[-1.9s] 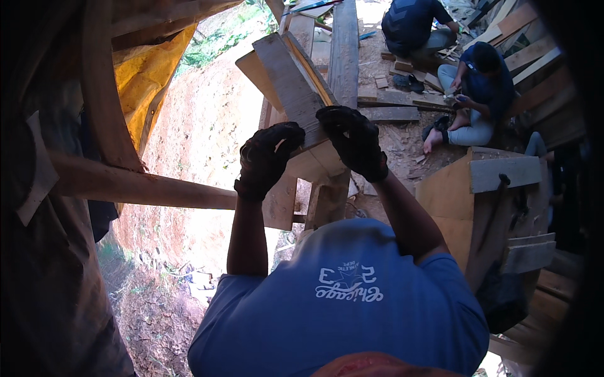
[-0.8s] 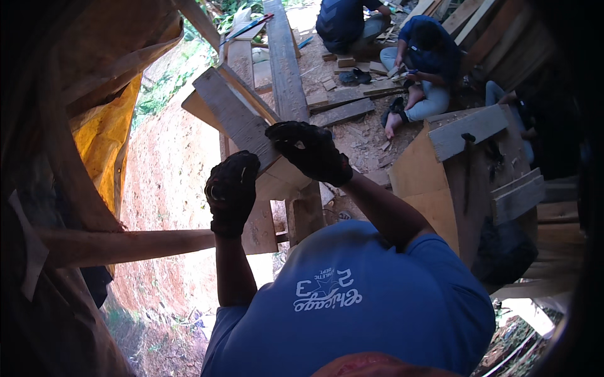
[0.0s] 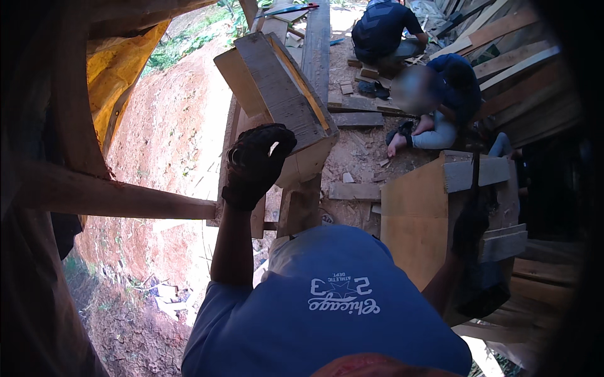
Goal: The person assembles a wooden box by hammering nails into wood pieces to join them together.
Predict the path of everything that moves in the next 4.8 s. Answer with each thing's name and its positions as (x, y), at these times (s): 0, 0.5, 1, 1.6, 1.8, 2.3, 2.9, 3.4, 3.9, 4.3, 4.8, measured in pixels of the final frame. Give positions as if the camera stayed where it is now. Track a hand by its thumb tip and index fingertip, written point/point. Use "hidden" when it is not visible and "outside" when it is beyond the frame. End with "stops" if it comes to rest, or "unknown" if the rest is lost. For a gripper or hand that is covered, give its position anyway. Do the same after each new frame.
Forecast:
hammer: (475, 184) (319, 134) (317, 126) (307, 134) (318, 117) (310, 127) (319, 114) (313, 131) (316, 129) (324, 126) (298, 80)
partly built wooden box: (281, 99) (275, 97) (274, 96) (269, 98) (267, 99) (268, 99) (268, 98) (272, 97) (273, 96) (271, 96) (278, 95)
left hand: (288, 143)/(289, 134) (297, 138)/(297, 133) (298, 139)/(296, 134) (294, 141)/(291, 136) (293, 141)/(290, 138) (293, 141)/(290, 139) (293, 143)/(291, 138) (301, 140)/(298, 137) (302, 141)/(299, 135) (301, 140)/(298, 137) (309, 137)/(307, 131)
right hand: (470, 195)/(473, 184) (367, 159)/(358, 135) (368, 157)/(356, 134) (366, 159)/(352, 138) (368, 158)/(355, 133) (366, 156)/(353, 132) (367, 154)/(359, 125) (368, 158)/(360, 131) (373, 162)/(364, 137) (379, 155)/(371, 129) (314, 130)/(313, 116)

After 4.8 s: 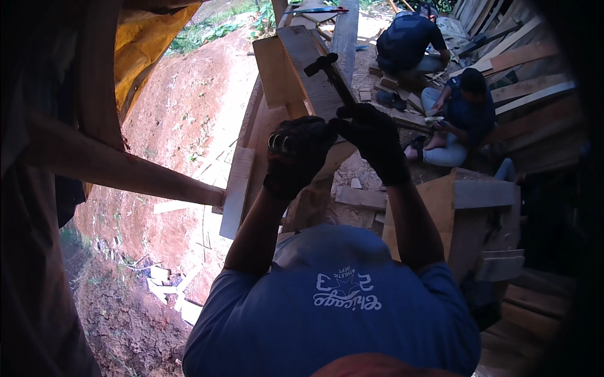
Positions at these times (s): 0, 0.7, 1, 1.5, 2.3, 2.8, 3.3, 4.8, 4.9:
hammer: (334, 80) (310, 91) (312, 90) (311, 91) (356, 121) (347, 125) (341, 138) (358, 119) (368, 112)
partly built wooden box: (309, 91) (295, 94) stops
left hand: (335, 136)/(333, 130) (316, 149)/(313, 133) (320, 155)/(314, 126) (314, 138)/(322, 130) stops
right hand: (340, 131)/(340, 117) (318, 138)/(323, 113) (319, 136)/(328, 112) (325, 129)/(328, 114) (390, 164)/(383, 139) (386, 165)/(379, 138) stops

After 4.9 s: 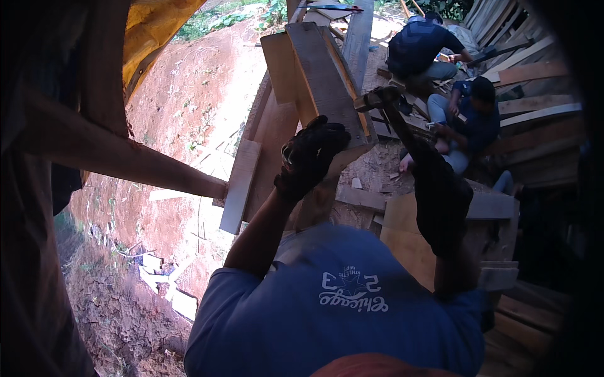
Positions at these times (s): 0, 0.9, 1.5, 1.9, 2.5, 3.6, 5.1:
hammer: (394, 119) (367, 98) stops
left hand: (338, 139)/(345, 135) (297, 138)/(306, 132) (308, 143)/(318, 131) (315, 133)/(326, 131) (337, 131)/(347, 128) (328, 133)/(336, 125) (322, 135)/(329, 128)
right hand: (404, 174)/(405, 147) (364, 138)/(368, 123) (359, 139)/(362, 125) (355, 141)/(365, 121) stops

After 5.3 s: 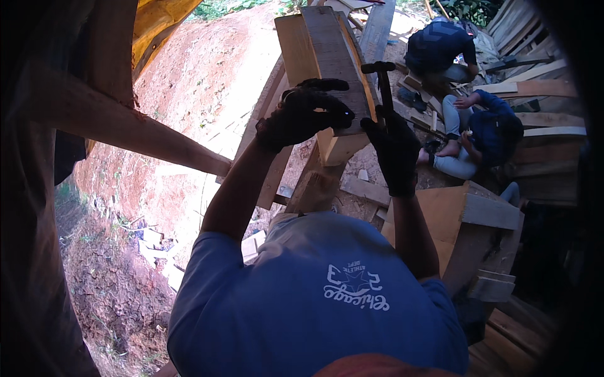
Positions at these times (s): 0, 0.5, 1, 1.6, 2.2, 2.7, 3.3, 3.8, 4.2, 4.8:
hammer: (384, 85) (387, 83) (384, 83) (389, 89) (396, 90) (406, 105) (410, 133) (424, 129) (394, 140) (381, 139)
partly built wooden box: (326, 77) (322, 77) (320, 76) (313, 72) (304, 78) (305, 77) (313, 74) stops
left hand: (339, 115)/(347, 110) (344, 115)/(352, 111) (338, 116)/(348, 117) (344, 122)/(353, 119) (344, 119)/(361, 112) (345, 123)/(358, 120) (345, 123)/(353, 125) (349, 119)/(360, 119) (348, 124)/(356, 128) (343, 124)/(354, 126)
right hand: (365, 126)/(377, 111) (368, 125)/(381, 109) (365, 125)/(378, 110) (371, 129)/(379, 114) (380, 130)/(384, 111) (404, 144)/(409, 127) (419, 178)/(422, 153) (415, 183)/(418, 160) (413, 183)/(416, 161) (402, 183)/(407, 158)

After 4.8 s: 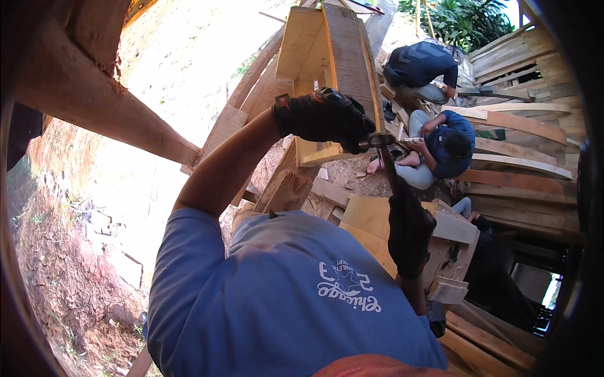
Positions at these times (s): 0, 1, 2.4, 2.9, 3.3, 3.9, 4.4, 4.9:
hammer: (387, 161) (438, 164) (414, 161) (429, 161) (410, 162) (385, 160) (451, 160) (417, 157)
right hand: (400, 205)/(408, 184) (407, 205)/(417, 185) (405, 205)/(410, 187) (411, 203)/(418, 186) (406, 205)/(416, 185) (409, 203)/(412, 185) (414, 199)/(425, 180) (409, 202)/(415, 182)

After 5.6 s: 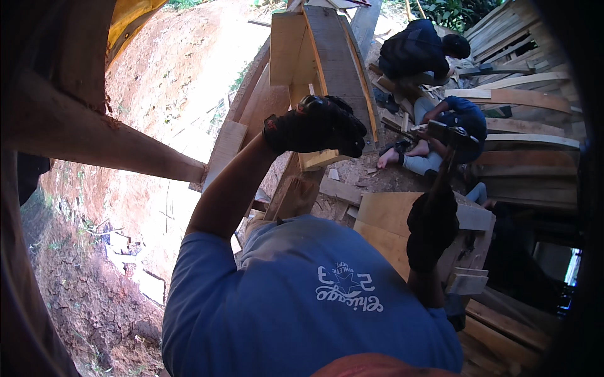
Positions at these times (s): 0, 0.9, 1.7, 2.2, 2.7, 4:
hammer: (447, 157) (417, 153) (444, 147) (399, 151) (388, 69) (344, 59)
short pale wooden plank: (225, 151) (225, 151) (225, 151) (225, 151) (225, 151) (218, 165)
left hand: (348, 143)/(362, 136) (349, 140)/(361, 133) (344, 142)/(352, 135) (347, 137)/(354, 138) (342, 119)/(355, 121) (231, 166)/(208, 152)
right hand: (412, 202)/(421, 179) (415, 196)/(422, 184) (408, 198)/(414, 178) (414, 196)/(416, 179) (389, 114)/(390, 100) (344, 90)/(354, 91)

